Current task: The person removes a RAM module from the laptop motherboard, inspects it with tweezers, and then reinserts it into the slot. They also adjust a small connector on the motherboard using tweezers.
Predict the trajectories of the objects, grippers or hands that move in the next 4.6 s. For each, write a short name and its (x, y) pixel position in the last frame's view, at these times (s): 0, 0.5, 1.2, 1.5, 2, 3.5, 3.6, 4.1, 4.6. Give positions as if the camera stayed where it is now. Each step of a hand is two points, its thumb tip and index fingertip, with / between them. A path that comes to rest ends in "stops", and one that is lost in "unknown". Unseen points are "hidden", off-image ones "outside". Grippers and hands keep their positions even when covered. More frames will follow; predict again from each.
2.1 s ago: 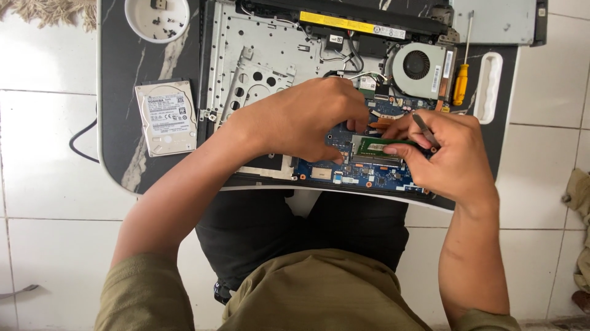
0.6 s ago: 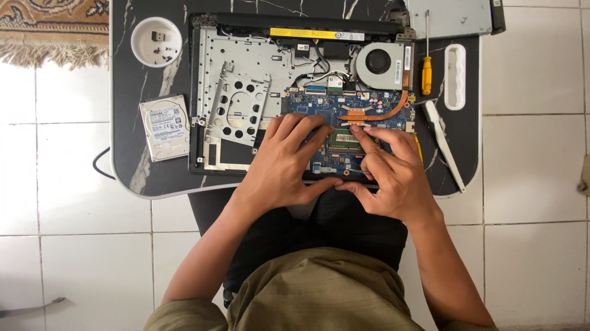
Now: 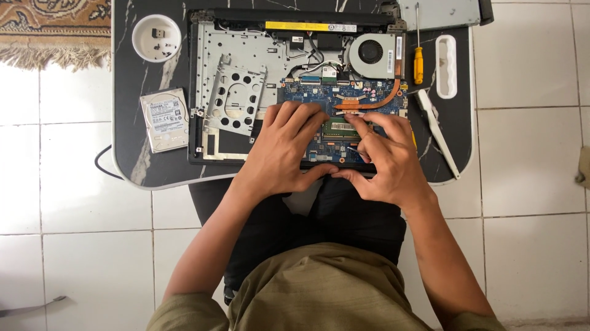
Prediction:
green RAM module: (343, 129) (348, 128) (347, 128) (354, 125) (353, 114) stops
metal tweezers: (361, 154) (370, 156) (401, 151) (415, 149) (429, 137) (465, 132) (464, 133) (452, 120) (451, 116)
left hand: (336, 170)/(326, 120) (335, 169)/(326, 120) (339, 166)/(327, 119) (342, 170)/(337, 114) (320, 155)/(304, 120) (361, 158)/(347, 112) (358, 157)/(335, 112) (300, 151)/(282, 132) (307, 138)/(275, 124)
right hand: (330, 172)/(364, 162) (338, 167)/(370, 162) (332, 174)/(373, 165) (369, 154)/(402, 163) (399, 134)/(413, 147) (482, 124)/(452, 136) (484, 126)/(448, 133) (464, 116)/(440, 121) (463, 109)/(444, 118)

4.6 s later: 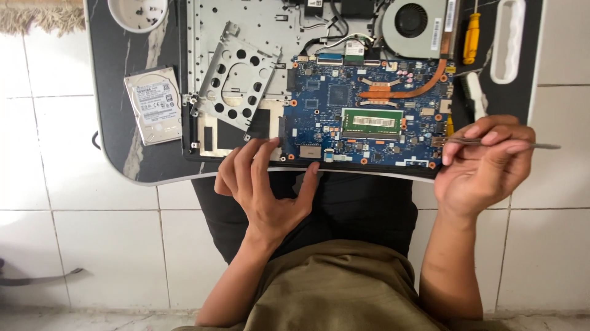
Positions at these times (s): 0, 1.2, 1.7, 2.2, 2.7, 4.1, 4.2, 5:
metal tweezers: (498, 143) (492, 141) (358, 183) (357, 197) (356, 193) (353, 191) (355, 190) (374, 177)
small ribbon cable with blue tab: (329, 155) (329, 155) (329, 155) (331, 167) stops
left hand: (314, 161)/(276, 145) (325, 166)/(312, 172) (317, 171)/(313, 166) (320, 172)/(317, 170) (319, 168)/(318, 165) (319, 166)/(318, 163) stops
right hand: (517, 139)/(487, 142) (506, 138)/(483, 139) (336, 160)/(340, 175) (335, 180)/(340, 188) (335, 173)/(336, 181) (331, 175)/(331, 180) (334, 174)/(333, 180) (353, 168)/(354, 169)

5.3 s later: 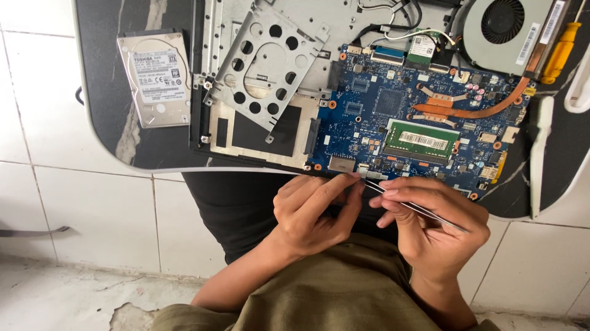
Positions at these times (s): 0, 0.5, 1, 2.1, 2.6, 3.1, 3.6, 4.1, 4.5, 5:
metal tweezers: (415, 205) (407, 216) (398, 226) (393, 215) (394, 214) (395, 215) (394, 213) (402, 216) (405, 218) (460, 234)
small ribbon cable with blue tab: (362, 173) (359, 177) (361, 182) (367, 179) (366, 177) (367, 176) (365, 176) (363, 176) (365, 175) (374, 166)
left hand: (356, 182)/(356, 176) (347, 189)/(359, 188) (347, 198)/(355, 195) (354, 199)/(362, 196) (355, 191)/(362, 192) (354, 190)/(360, 192) (356, 190)/(362, 192) (355, 187)/(360, 193) (365, 199)/(369, 196) (347, 159)/(340, 143)
right hand: (386, 191)/(386, 195) (380, 184)/(377, 203) (386, 196)/(378, 209) (407, 208)/(369, 206) (412, 213)/(376, 203) (413, 213)/(375, 202) (413, 200)/(372, 201) (419, 205)/(383, 200) (419, 203)/(394, 197) (451, 208)/(440, 218)

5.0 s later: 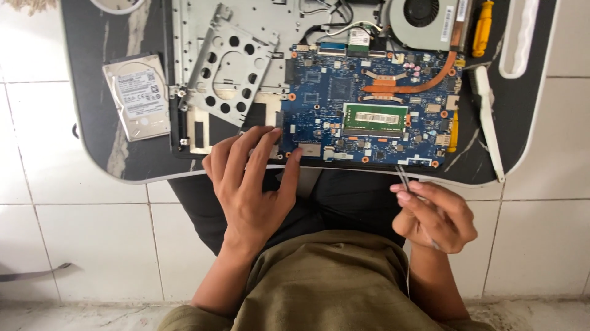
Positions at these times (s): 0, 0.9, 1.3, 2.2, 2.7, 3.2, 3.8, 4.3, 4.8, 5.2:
metal tweezers: (417, 205) (427, 202) (441, 203) (363, 187) (365, 189) (453, 168) (471, 115) (392, 56) (394, 71) (377, 86)
left hand: (295, 145)/(281, 129) (317, 154)/(284, 128) (331, 161)/(315, 140) (316, 160)/(320, 165) (314, 162)/(319, 163) (321, 163)/(326, 167) (306, 181)/(296, 178) (277, 141)/(265, 139) (274, 135)/(268, 135) (326, 169)/(308, 152)
right hand: (406, 183)/(397, 193) (417, 183)/(413, 190) (428, 192)/(429, 190) (344, 173)/(344, 173) (341, 175)/(345, 176) (426, 153)/(433, 144) (445, 108)/(464, 78) (351, 61)/(358, 59) (349, 87)/(366, 67) (346, 92)/(350, 91)

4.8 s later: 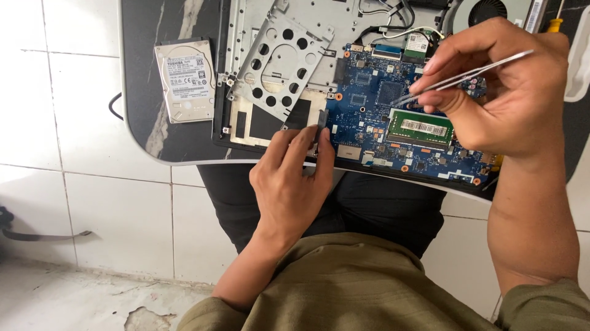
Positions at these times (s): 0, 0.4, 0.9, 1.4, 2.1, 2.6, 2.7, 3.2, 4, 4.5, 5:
metal tweezers: (464, 76) (443, 90) (420, 120) (422, 119) (422, 129) (418, 128) (423, 129) (408, 137) (403, 137) stops
left hand: (324, 129)/(318, 129) (373, 169)/(358, 151) (362, 174)/(363, 179) (371, 180)/(363, 177) (368, 178)/(364, 177) (361, 166)/(360, 167) (362, 165)/(362, 166) (359, 167)/(363, 161) stops
right hand: (410, 88)/(433, 69) (406, 92)/(412, 93) (394, 123)/(412, 134) (395, 125)/(412, 133) (416, 119)/(404, 142) (417, 116)/(400, 141) (399, 120)/(404, 139) (376, 138)/(387, 147) (382, 125)/(386, 148) stops

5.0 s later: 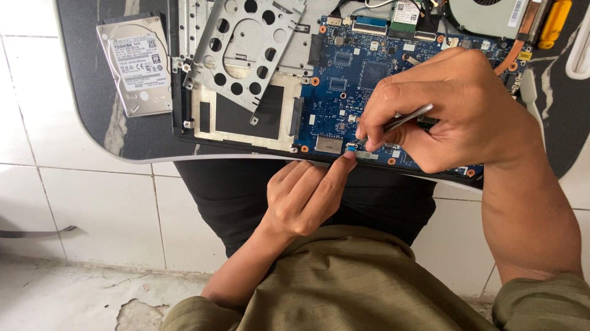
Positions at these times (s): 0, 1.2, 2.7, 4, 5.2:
metal tweezers: (395, 124) (389, 128) (388, 128) (384, 129) (377, 153)
left hand: (350, 158)/(347, 154) (347, 156)/(347, 152) (343, 158)/(338, 153) (341, 161)/(332, 154) (339, 157)/(321, 140)
right hand: (373, 113)/(375, 141) (375, 114)/(369, 143) (363, 121)/(367, 143) (359, 118)/(365, 146) (391, 134)/(361, 158)

